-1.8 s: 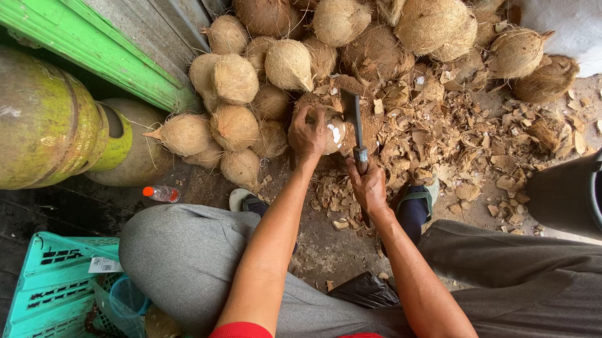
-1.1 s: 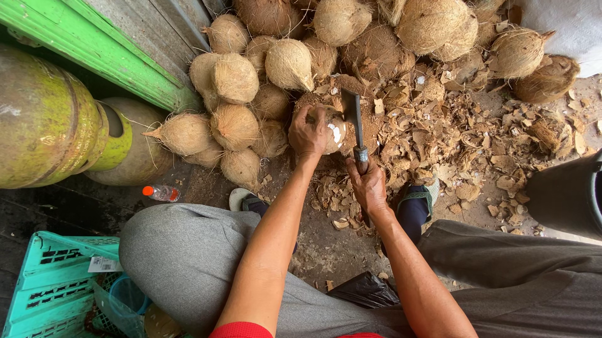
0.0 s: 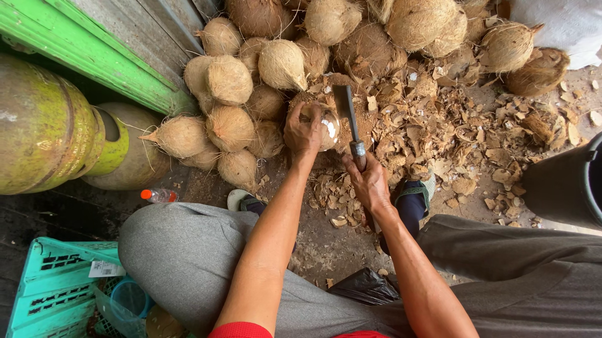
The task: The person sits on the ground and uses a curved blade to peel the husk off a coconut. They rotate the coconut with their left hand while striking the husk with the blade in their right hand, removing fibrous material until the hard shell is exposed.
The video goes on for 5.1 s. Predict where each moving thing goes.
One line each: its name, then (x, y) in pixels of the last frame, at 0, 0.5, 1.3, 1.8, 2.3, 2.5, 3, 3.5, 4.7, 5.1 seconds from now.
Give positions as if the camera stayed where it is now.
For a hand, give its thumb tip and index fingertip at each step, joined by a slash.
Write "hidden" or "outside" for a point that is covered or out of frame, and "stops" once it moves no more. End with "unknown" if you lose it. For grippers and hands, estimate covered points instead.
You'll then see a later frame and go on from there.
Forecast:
wooden-handled cleaver blade: (357, 146) (357, 157) (357, 150) (348, 157) (381, 142) (363, 150) (364, 147) (362, 151) (359, 156) (355, 151)
left hand: (316, 104)/(303, 103) (314, 102)/(303, 107) (315, 108)/(303, 107) (320, 114)/(317, 113) (328, 109)/(313, 103) (335, 116)/(325, 112) (331, 117)/(316, 109) (320, 100)/(310, 107) (324, 106)/(311, 99) (320, 113)/(312, 109)
right hand: (347, 159)/(352, 168) (346, 169)/(348, 171) (347, 166)/(353, 174) (342, 161)/(350, 168) (364, 154)/(370, 168) (348, 165)/(360, 176) (352, 159)/(358, 173) (351, 159)/(358, 168) (348, 160)/(353, 163) (345, 158)/(347, 171)

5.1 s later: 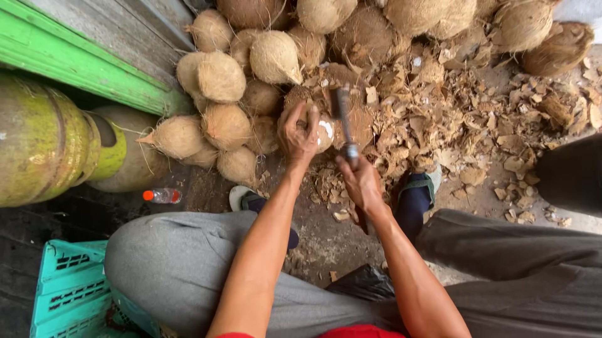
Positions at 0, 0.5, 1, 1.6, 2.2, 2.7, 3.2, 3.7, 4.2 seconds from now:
wooden-handled cleaver blade: (351, 150) (347, 157) (356, 151) (351, 159) (351, 151) (364, 138) (354, 152) (358, 157) (350, 161)
left hand: (314, 112)/(307, 106) (313, 116)/(305, 106) (308, 113)/(302, 106) (307, 111)/(301, 103) (314, 115)/(300, 110) (308, 103)/(307, 107) (307, 100)/(305, 116) (311, 105)/(309, 112) (313, 112)/(299, 112)
right hand: (341, 158)/(344, 171) (333, 160)/(343, 160) (345, 161)/(349, 170) (341, 162)/(347, 166) (344, 171)/(346, 181) (350, 159)/(358, 167) (349, 163)/(346, 162) (346, 170)/(347, 173) (339, 171)/(349, 183)

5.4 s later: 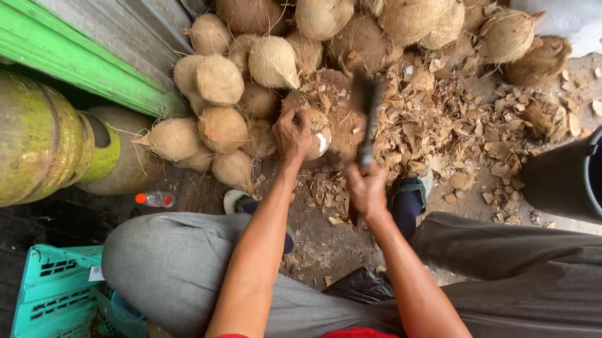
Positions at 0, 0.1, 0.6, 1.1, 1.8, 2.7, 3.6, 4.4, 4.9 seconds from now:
wooden-handled cleaver blade: (365, 150) (348, 150) (357, 145) (347, 156) (343, 154) (353, 150) (352, 158) (368, 140) (370, 143)
left hand: (300, 106)/(302, 122) (300, 106)/(306, 114) (299, 111)/(304, 114) (301, 108)/(303, 121) (309, 117)/(301, 112) (311, 108)/(305, 111) (307, 106)/(303, 110) stops
right hand: (349, 156)/(349, 171) (336, 163)/(346, 180) (343, 162)/(345, 172) (339, 169)/(343, 182) (334, 165)/(340, 174) (338, 160)/(344, 170) (337, 164)/(342, 177) (350, 153)/(354, 170) (356, 153)/(360, 165)

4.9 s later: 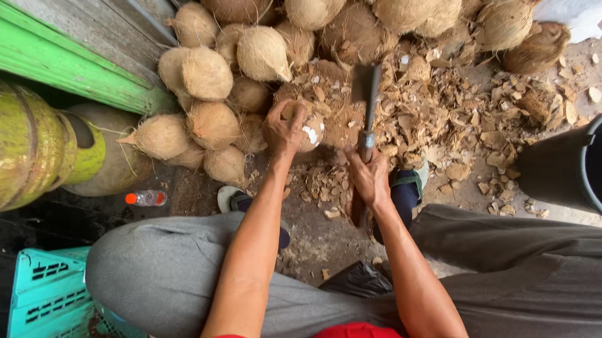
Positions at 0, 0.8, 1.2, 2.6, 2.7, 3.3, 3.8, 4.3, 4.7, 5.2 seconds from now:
wooden-handled cleaver blade: (366, 139) (348, 147) (342, 154) (339, 158) (338, 156) (346, 146) (337, 151) (356, 134) (344, 143) (339, 147)
left hand: (302, 103)/(293, 102) (291, 99)/(293, 111) (294, 102)/(294, 117) (281, 100)/(277, 123) (286, 102)/(278, 121) (287, 98)/(287, 109) (286, 108)/(291, 99) (286, 103)/(284, 113) stops
right hand: (351, 149)/(355, 162) (340, 157)/(351, 169) (336, 160)/(340, 176) (326, 166)/(334, 179) (327, 168)/(333, 180) (333, 153)/(334, 171) (322, 160)/(333, 175) (335, 150)/(336, 163) (330, 153)/(334, 169) (324, 155)/(332, 170)

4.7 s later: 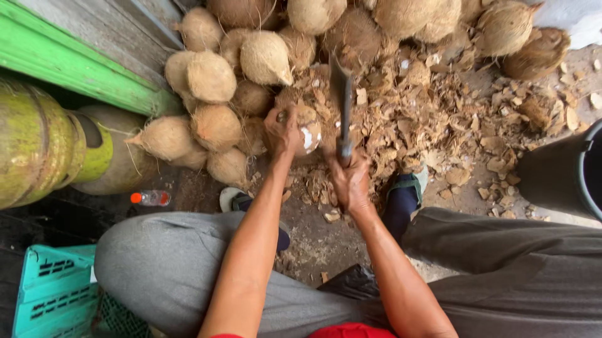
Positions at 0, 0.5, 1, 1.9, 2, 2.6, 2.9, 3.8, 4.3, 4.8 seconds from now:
wooden-handled cleaver blade: (344, 144) (339, 148) (338, 149) (347, 152) (359, 133) (330, 161) (330, 157) (350, 138) (335, 153) (352, 141)
left hand: (289, 104)/(290, 115) (290, 104)/(288, 115) (291, 110)/(272, 106) (292, 107)/(290, 112) (292, 108)/(292, 117) (291, 108)/(287, 116) (275, 103)/(282, 113) (276, 104)/(284, 116) (279, 102)/(290, 114) (278, 102)/(280, 114)
right hand: (330, 154)/(334, 169) (324, 155)/(332, 171) (328, 162)/(331, 171) (332, 155)/(337, 169) (339, 153)/(338, 166) (322, 168)/(327, 180) (322, 163)/(335, 178) (333, 152)/(334, 165) (326, 162)/(330, 152) (338, 155)/(341, 165)

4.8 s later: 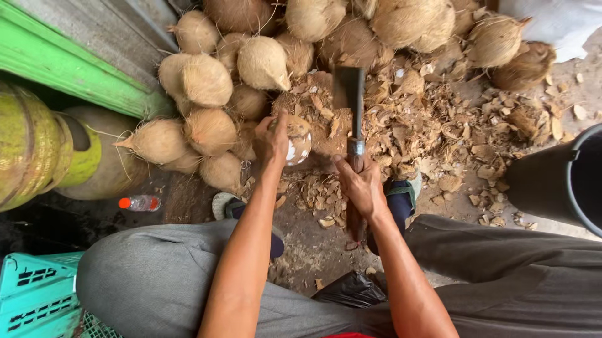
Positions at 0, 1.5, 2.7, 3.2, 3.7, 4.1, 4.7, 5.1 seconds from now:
partly peeled coconut: (290, 140) (290, 134) (283, 136) (294, 133) (292, 136) (300, 134) (300, 124) (300, 126)
wooden-handled cleaver blade: (356, 147) (344, 143) (331, 162) (334, 161) (332, 166) (342, 159) (346, 154) (346, 152)
left hand: (281, 106)/(282, 119) (282, 109)/(280, 121) (289, 113)/(257, 118) (299, 113)/(291, 118) (300, 111)/(275, 113) (315, 127)/(288, 110) (299, 98)/(298, 113) (298, 98)/(298, 114)
right hand: (341, 162)/(344, 171) (327, 158)/(332, 172) (320, 175)/(324, 186) (325, 170)/(333, 186) (321, 172)/(328, 185) (328, 171)/(336, 185) (335, 164)/(343, 179) (332, 159)/(338, 173)

